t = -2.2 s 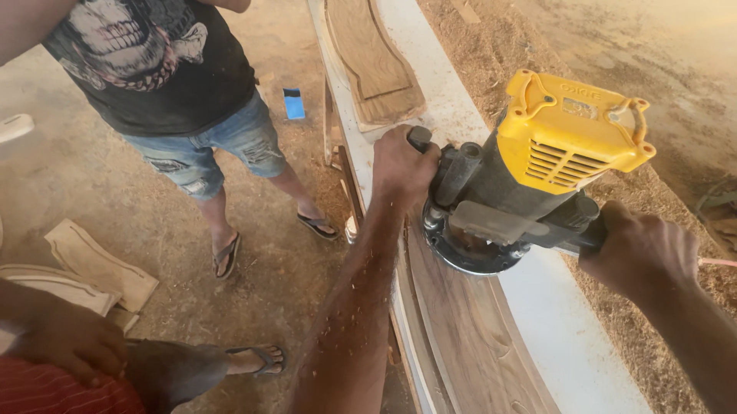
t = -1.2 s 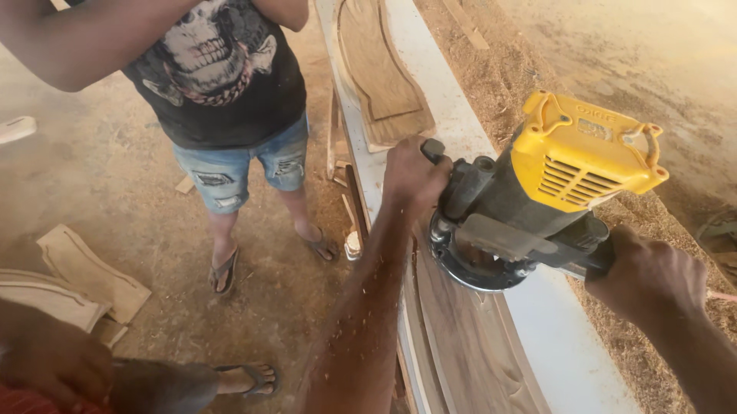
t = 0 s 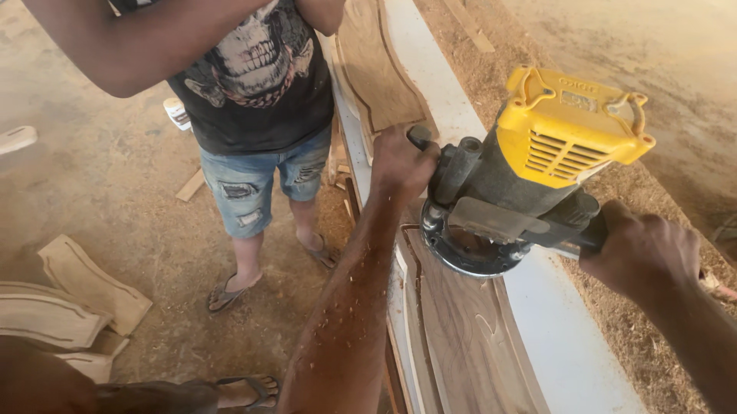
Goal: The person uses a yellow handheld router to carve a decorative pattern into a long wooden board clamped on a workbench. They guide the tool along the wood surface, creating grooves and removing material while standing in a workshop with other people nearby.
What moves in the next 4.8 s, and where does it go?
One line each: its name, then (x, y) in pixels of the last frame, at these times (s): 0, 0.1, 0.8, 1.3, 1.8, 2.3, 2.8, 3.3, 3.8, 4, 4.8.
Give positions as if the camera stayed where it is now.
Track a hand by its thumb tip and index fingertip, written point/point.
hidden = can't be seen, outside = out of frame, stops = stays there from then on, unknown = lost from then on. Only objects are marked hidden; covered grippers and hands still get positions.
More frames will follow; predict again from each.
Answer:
yellow and black handheld router: (530, 175) (528, 174) (506, 178) (512, 185) (495, 196) (474, 204) (458, 214) (461, 223) (465, 233) (467, 237) (469, 248)
left hand: (433, 147)/(418, 132) (430, 150)/(413, 139) (412, 149)/(402, 155) (411, 159)/(404, 162) (392, 169)/(386, 166) (371, 182)/(367, 185) (357, 190)/(353, 199) (355, 200)/(352, 205) (356, 210)/(353, 213) (356, 212)/(353, 221) (352, 225)/(347, 230)
right hand: (592, 244)/(610, 235) (590, 242)/(607, 231) (576, 250)/(591, 233) (585, 261)/(600, 242) (574, 265)/(587, 248) (559, 263)/(574, 256) (543, 264)/(556, 251) (544, 264)/(556, 249) (550, 265)/(554, 244) (552, 274)/(559, 255) (558, 275)/(563, 272)

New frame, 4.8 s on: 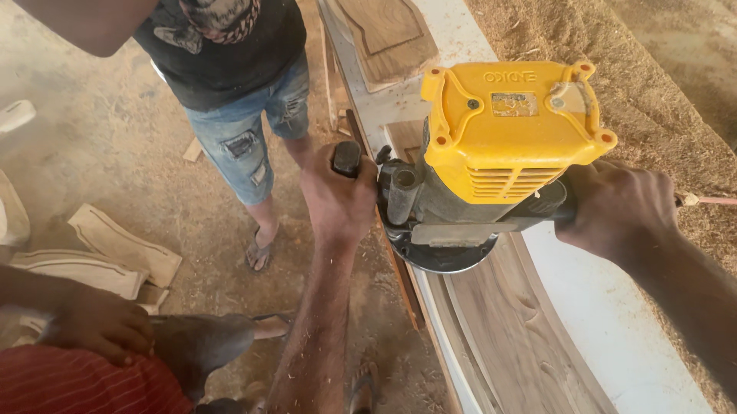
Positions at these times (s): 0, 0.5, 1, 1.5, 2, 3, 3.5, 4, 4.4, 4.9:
yellow and black handheld router: (480, 174) (490, 176) (493, 175) (487, 177) (485, 155) (484, 162) (508, 142) (506, 105) (500, 89) (495, 96)
left hand: (360, 160)/(356, 166) (368, 164)/(362, 159) (370, 165)/(364, 158) (368, 164)/(365, 171) (365, 148)/(362, 151) (377, 146)/(369, 144) (382, 136)/(375, 136) (388, 99)/(379, 104) (385, 78)/(376, 84) (381, 81)/(372, 81)
right hand: (571, 194)/(577, 191) (584, 204)/(594, 203) (585, 202)/(602, 204) (581, 198)/(589, 199) (576, 201)/(593, 193) (576, 200)/(590, 196) (586, 189)/(600, 168) (578, 159)/(595, 140) (580, 151)/(593, 131) (574, 149)/(591, 135)

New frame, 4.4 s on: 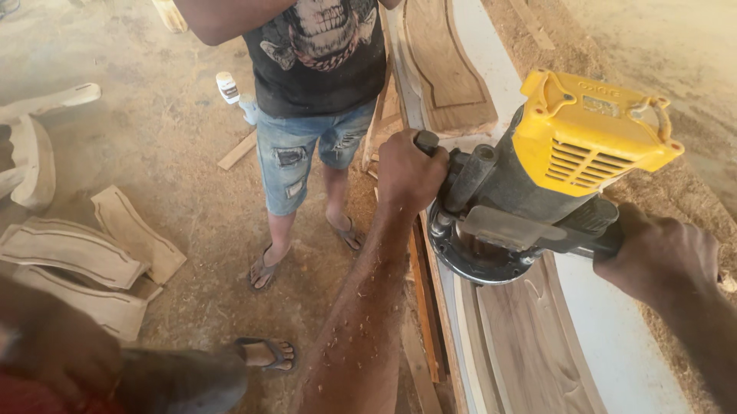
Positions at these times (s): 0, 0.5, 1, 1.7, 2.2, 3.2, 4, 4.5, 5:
yellow and black handheld router: (541, 179) (536, 185) (534, 206) (538, 225) (535, 197) (528, 191) (518, 240) (509, 208) (514, 242)
left hand: (440, 148)/(429, 151) (436, 150)/(426, 147) (432, 171)/(421, 171) (433, 188)/(423, 188) (436, 163)/(427, 168) (439, 155)/(427, 155) (423, 202)/(412, 199) (422, 175)/(410, 171) (418, 206)/(411, 205)
right hand: (608, 252)/(621, 236) (603, 249)/(620, 240) (601, 266)/(619, 258) (608, 292)/(621, 279) (601, 269)/(616, 255) (596, 258)/(609, 247) (601, 296)/(612, 289) (590, 272)/(600, 258) (597, 295)/(612, 294)

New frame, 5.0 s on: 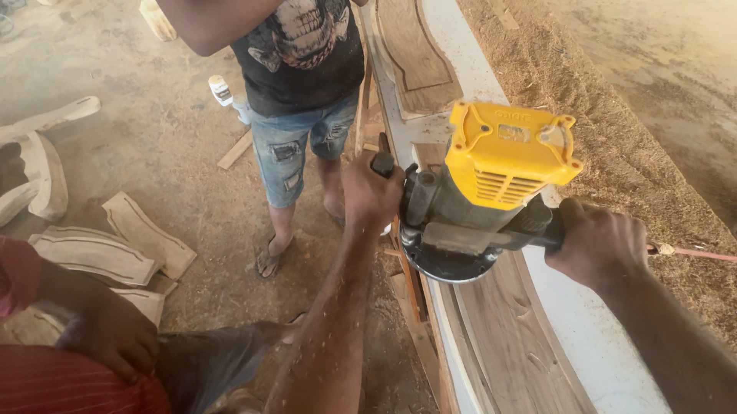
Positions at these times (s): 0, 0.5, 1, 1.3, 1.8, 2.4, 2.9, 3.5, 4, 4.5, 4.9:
yellow and black handheld router: (481, 195) (478, 173) (478, 187) (479, 200) (484, 163) (504, 159) (509, 156) (482, 163) (486, 146) (480, 133) (474, 135)
left hand: (394, 169)/(389, 170) (398, 150)/(390, 147) (393, 162)/(385, 161) (392, 174)/(387, 173) (401, 137)/(393, 138) (415, 127)/(406, 125) (416, 127)/(411, 125) (410, 131)/(399, 127) (404, 115)/(398, 119) (400, 105)/(394, 111) (400, 102)/(394, 104)
right hand: (557, 237)/(570, 234) (552, 220)/(561, 212) (552, 232)/(562, 223) (555, 237)/(568, 236) (554, 211)/(564, 200) (569, 210)/(580, 205) (565, 201)/(576, 188) (552, 210)/(561, 191) (553, 200)/(567, 165) (545, 190)/(559, 170) (541, 188)/(553, 173)

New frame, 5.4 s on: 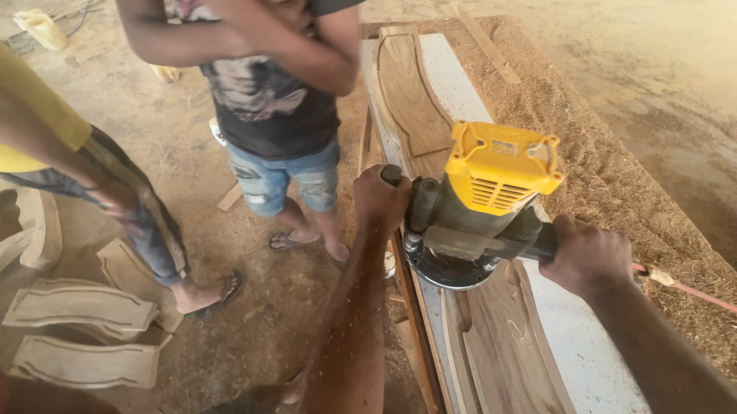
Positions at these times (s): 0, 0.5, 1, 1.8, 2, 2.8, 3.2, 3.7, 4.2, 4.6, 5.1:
yellow and black handheld router: (474, 208) (471, 214) (479, 229) (468, 202) (462, 200) (471, 207) (465, 205) (492, 220) (503, 222) (511, 211) (526, 204)
left hand: (402, 178)/(396, 180) (399, 184)/(390, 181) (404, 201)/(395, 197) (398, 175)/(390, 178) (395, 174)/(389, 180) (398, 182)/(391, 185) (395, 179)/(389, 179) (413, 190)/(406, 193) (419, 194)/(410, 194) (426, 186)/(417, 188) (439, 178)/(426, 179)
right hand: (548, 255)/(559, 239) (548, 258)/(556, 245) (555, 275)/(569, 263) (544, 252)/(553, 234) (541, 250)/(551, 230) (546, 255)/(554, 238) (543, 252)/(549, 239) (567, 268)/(581, 263) (577, 267)/(592, 265) (580, 267)/(594, 257) (590, 253)/(607, 249)

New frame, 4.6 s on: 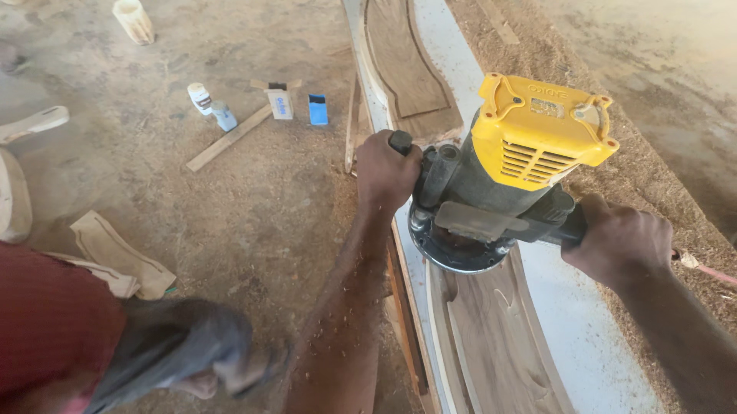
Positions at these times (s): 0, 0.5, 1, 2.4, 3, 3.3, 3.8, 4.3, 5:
yellow and black handheld router: (504, 177) (521, 169) (525, 166) (520, 172) (511, 193) (511, 182) (519, 168) (510, 178) (514, 188)
left hand: (413, 148)/(403, 151) (428, 138)/(414, 140) (434, 143)/(427, 144) (422, 140)/(410, 143) (415, 159)/(406, 154) (416, 148)/(409, 153) (420, 134)/(409, 136) (415, 146)/(407, 148) (418, 155)/(411, 158)
right hand: (573, 236)/(588, 226) (584, 222)/(602, 217) (586, 227)/(602, 221) (581, 230)/(601, 220) (579, 247)/(593, 241) (579, 241)/(599, 233) (581, 231)/(601, 223) (572, 235)/(594, 229) (577, 249)/(599, 244)

